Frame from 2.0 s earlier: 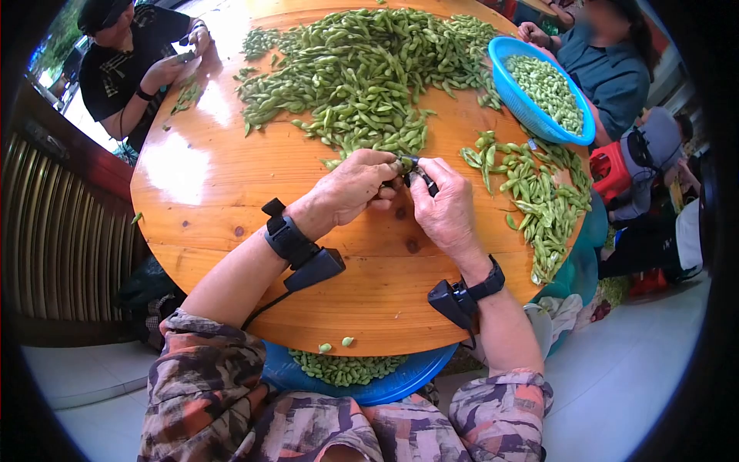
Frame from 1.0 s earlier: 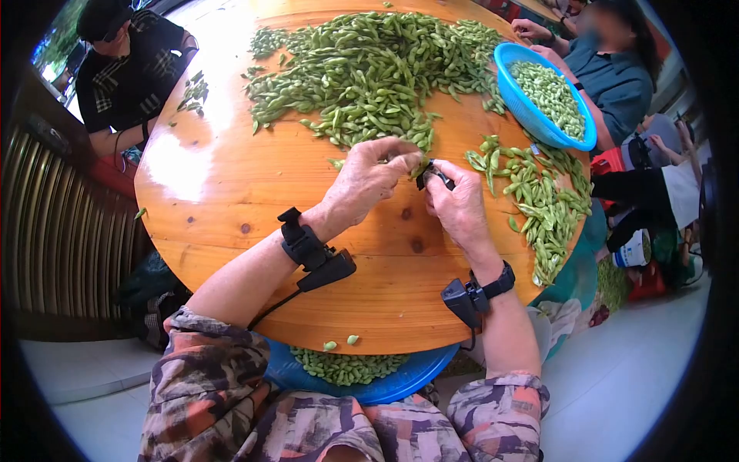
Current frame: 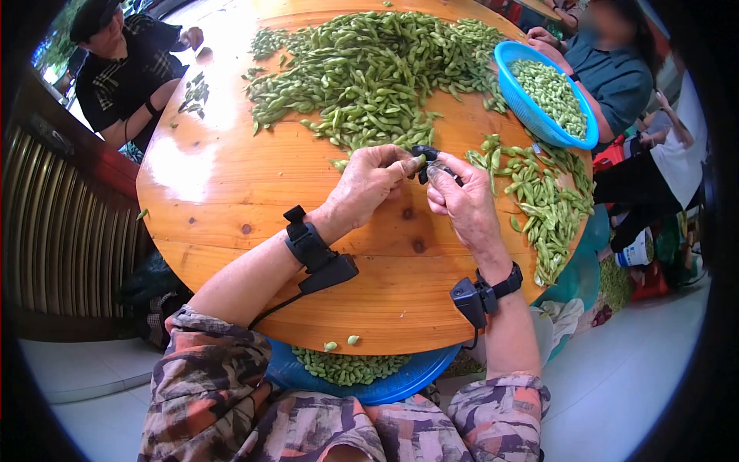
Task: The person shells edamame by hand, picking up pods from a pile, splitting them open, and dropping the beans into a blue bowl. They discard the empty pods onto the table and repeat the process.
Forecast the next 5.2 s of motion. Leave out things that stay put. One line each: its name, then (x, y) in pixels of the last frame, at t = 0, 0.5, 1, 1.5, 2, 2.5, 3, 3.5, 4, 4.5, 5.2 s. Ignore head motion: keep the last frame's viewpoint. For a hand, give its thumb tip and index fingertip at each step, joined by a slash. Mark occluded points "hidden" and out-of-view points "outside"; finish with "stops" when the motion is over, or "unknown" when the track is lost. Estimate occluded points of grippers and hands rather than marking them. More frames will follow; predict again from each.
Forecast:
small black shelling blade: (451, 174) (453, 172) (450, 173) (451, 174) (438, 185) (469, 169) (505, 188) (474, 223) (364, 325) (404, 156) (399, 164)
green edamame pod: (418, 162) (421, 163) (419, 161) (420, 165) (413, 183) (441, 164) hidden hidden hidden hidden hidden
pale green bean: hidden hidden hidden hidden hidden (468, 226) (468, 226) (419, 289) (351, 362) hidden hidden
left hand: (415, 160)/(415, 171) (419, 163)/(416, 174) (412, 161)/(409, 171) (412, 158)/(414, 169) (410, 182)/(395, 189) (400, 164)/(418, 164) (387, 263)/(398, 280) (361, 381)/(380, 373) (322, 180)/(337, 167) (332, 158)/(339, 147) (364, 160)/(366, 167)
right hand: (432, 170)/(418, 157) (436, 168)/(421, 157) (431, 170)/(418, 156) (432, 172)/(420, 161) (421, 190)/(410, 183) (453, 170)/(446, 156) (491, 189)/(490, 183) (472, 225)/(474, 216) (361, 338)/(355, 322) (384, 158)/(371, 154) (379, 160)/(366, 149)

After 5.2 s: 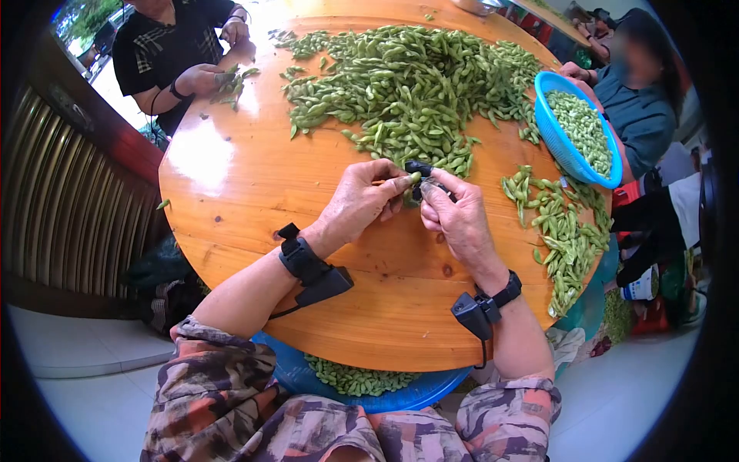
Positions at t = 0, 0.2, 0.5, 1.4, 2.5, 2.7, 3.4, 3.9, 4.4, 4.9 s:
small black shelling blade: (442, 191) (439, 186) (440, 186) (432, 203) (449, 198) (449, 199) (445, 197) (445, 195) (446, 200) (429, 205)
green edamame pod: (412, 178) (414, 178) (415, 180) (409, 199) hidden hidden hidden hidden hidden hidden
green edamame pod: hidden hidden hidden hidden (399, 178) (415, 183) (415, 189) (416, 193) (412, 192) (406, 198)
left hand: (407, 181)/(408, 188) (407, 181)/(408, 189) (407, 181)/(406, 188) (401, 199)/(406, 206) (400, 177)/(396, 171) (412, 196)/(404, 190) (406, 193)/(403, 187) (409, 193)/(405, 196) (416, 196)/(411, 206) (403, 182)/(414, 196)
right hand: (424, 184)/(411, 171) (425, 185)/(411, 171) (429, 184)/(415, 173) (425, 201)/(420, 188) (431, 196)/(422, 188) (428, 191)/(417, 182) (426, 194)/(414, 188) (432, 198)/(416, 188) (427, 197)/(417, 192) (424, 199)/(420, 187)

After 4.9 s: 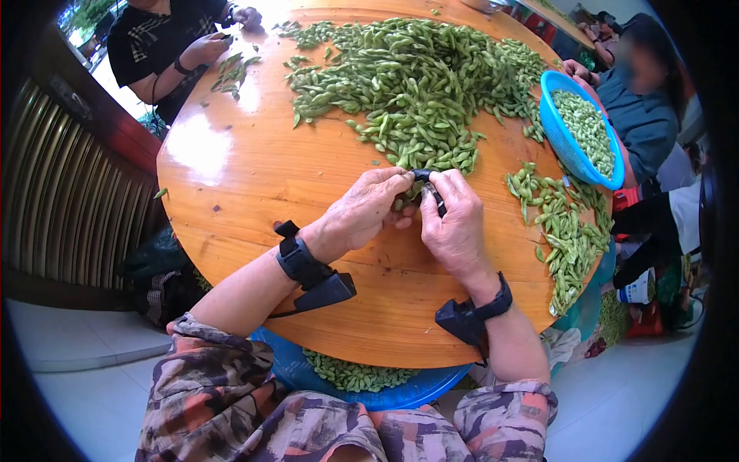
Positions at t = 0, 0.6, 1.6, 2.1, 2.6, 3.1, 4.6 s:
small black shelling blade: (435, 199) (416, 193) (444, 192) (423, 202) (442, 195) (460, 188) (471, 185)
green edamame pod: (412, 191) (406, 192) (409, 175) (409, 188) (409, 189) (426, 191) hidden
left hand: (410, 175)/(420, 189) (402, 180)/(411, 194) (407, 174)/(406, 175) (402, 175)/(409, 174) (407, 185)/(412, 184) (419, 188)/(424, 185) (433, 170)/(427, 187)
right hand: (430, 193)/(426, 180) (423, 199)/(418, 179) (429, 187)/(430, 160) (419, 198)/(418, 176) (417, 204)/(413, 179) (441, 189)/(430, 174) (454, 182)/(440, 170)

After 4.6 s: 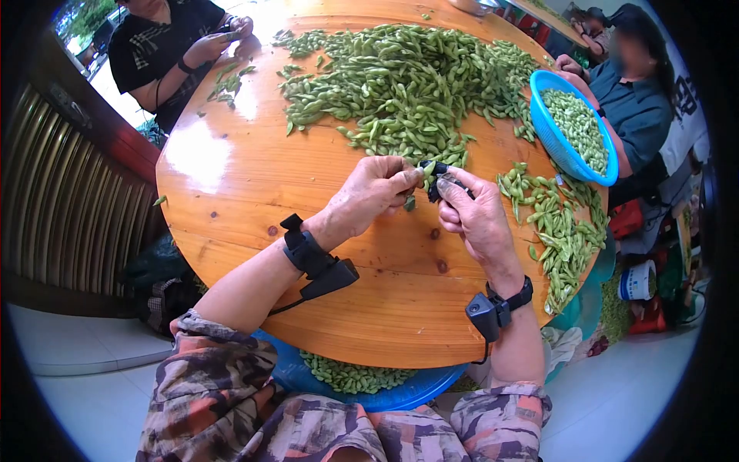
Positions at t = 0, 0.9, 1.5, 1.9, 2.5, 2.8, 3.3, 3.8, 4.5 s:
small black shelling blade: (458, 186) (453, 193) (506, 212) (478, 200) (465, 195) (463, 194) (456, 191) (453, 200) (485, 183)
green edamame pod: (427, 171) (426, 181) (498, 262) stops
green edamame pod: hidden hidden hidden hidden (427, 189) (429, 184) (430, 186) (429, 197) (452, 179)
left hand: (420, 172)/(415, 189) (430, 188)/(416, 195) (400, 173)/(399, 178) (396, 192)/(392, 184) (420, 192)/(417, 193) (425, 188)/(422, 191) (424, 188)/(417, 193) (425, 196)/(418, 206) (434, 198)/(442, 207)
right hand: (441, 183)/(427, 173) (433, 193)/(421, 188) (498, 213)/(495, 214) (471, 200)/(466, 194) (443, 191)/(431, 178) (443, 193)/(430, 180) (445, 190)/(430, 177) (438, 205)/(428, 193) (467, 184)/(456, 170)

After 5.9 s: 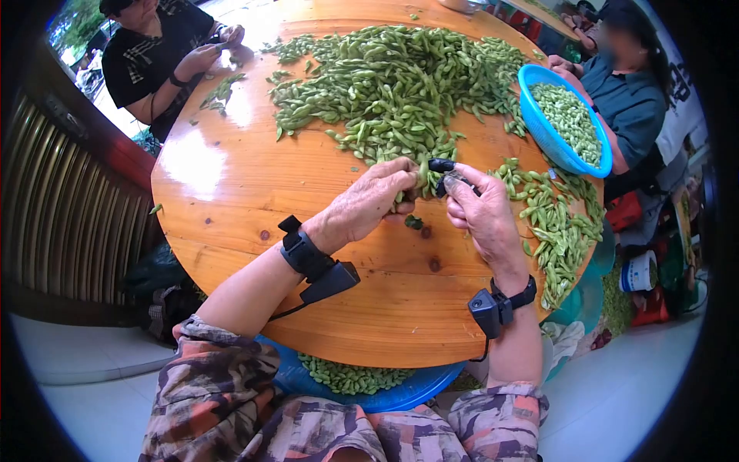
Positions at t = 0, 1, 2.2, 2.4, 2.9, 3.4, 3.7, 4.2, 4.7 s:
small black shelling blade: (465, 184) (454, 189) (497, 174) (500, 177) (497, 174) (476, 182) (479, 181) (463, 186) (452, 187)
green edamame pod: (420, 176) (425, 186) (477, 170) (486, 178) (470, 190) hidden hidden hidden hidden
left hand: (416, 178)/(420, 183) (425, 190)/(424, 202) (423, 229)/(440, 232) (390, 381)/(399, 384) (424, 189)/(416, 185) (409, 188)/(415, 178) (408, 191)/(421, 180) (426, 183)/(423, 179) (425, 181)/(413, 172)
right hand: (449, 179)/(433, 168) (437, 190)/(422, 183) (490, 169)/(489, 163) (494, 177)/(494, 176) (492, 168)/(491, 157) (461, 181)/(455, 173) (465, 176)/(458, 171) (445, 184)/(432, 172) (439, 186)/(426, 181)

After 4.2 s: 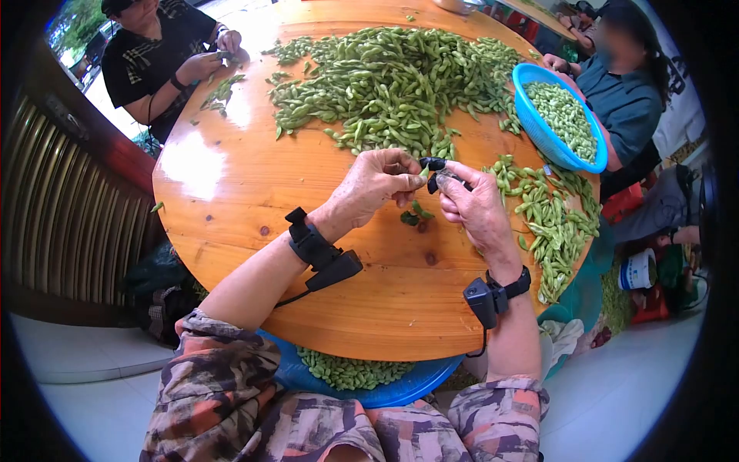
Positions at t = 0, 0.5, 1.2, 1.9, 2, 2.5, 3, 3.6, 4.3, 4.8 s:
small black shelling blade: (457, 180) (446, 181) (453, 184) (445, 188) (447, 189) (498, 186) (457, 185) stops
green edamame pod: (423, 174) (421, 172) (431, 175) (430, 178) (428, 182) (467, 185) hidden hidden hidden hidden
green edamame pod: hidden hidden hidden hidden hidden hidden (425, 172) (421, 180) (431, 184) (424, 187)
left hand: (421, 178)/(418, 174) (420, 176)/(408, 167) (420, 173)/(420, 163) (420, 185)/(426, 167) (423, 188)/(436, 177) (415, 210)/(424, 203) (424, 170)/(419, 177) (423, 180)/(410, 183) (426, 180)/(423, 187) (420, 179)/(419, 185)
right hand: (440, 178)/(427, 168) (434, 180)/(421, 176) (445, 183)/(427, 169) (439, 185)/(435, 173) (441, 184)/(437, 175) (498, 187)/(497, 185) (441, 185)/(431, 174) (435, 183)/(420, 177) (437, 177)/(427, 165) (435, 189)/(428, 166)

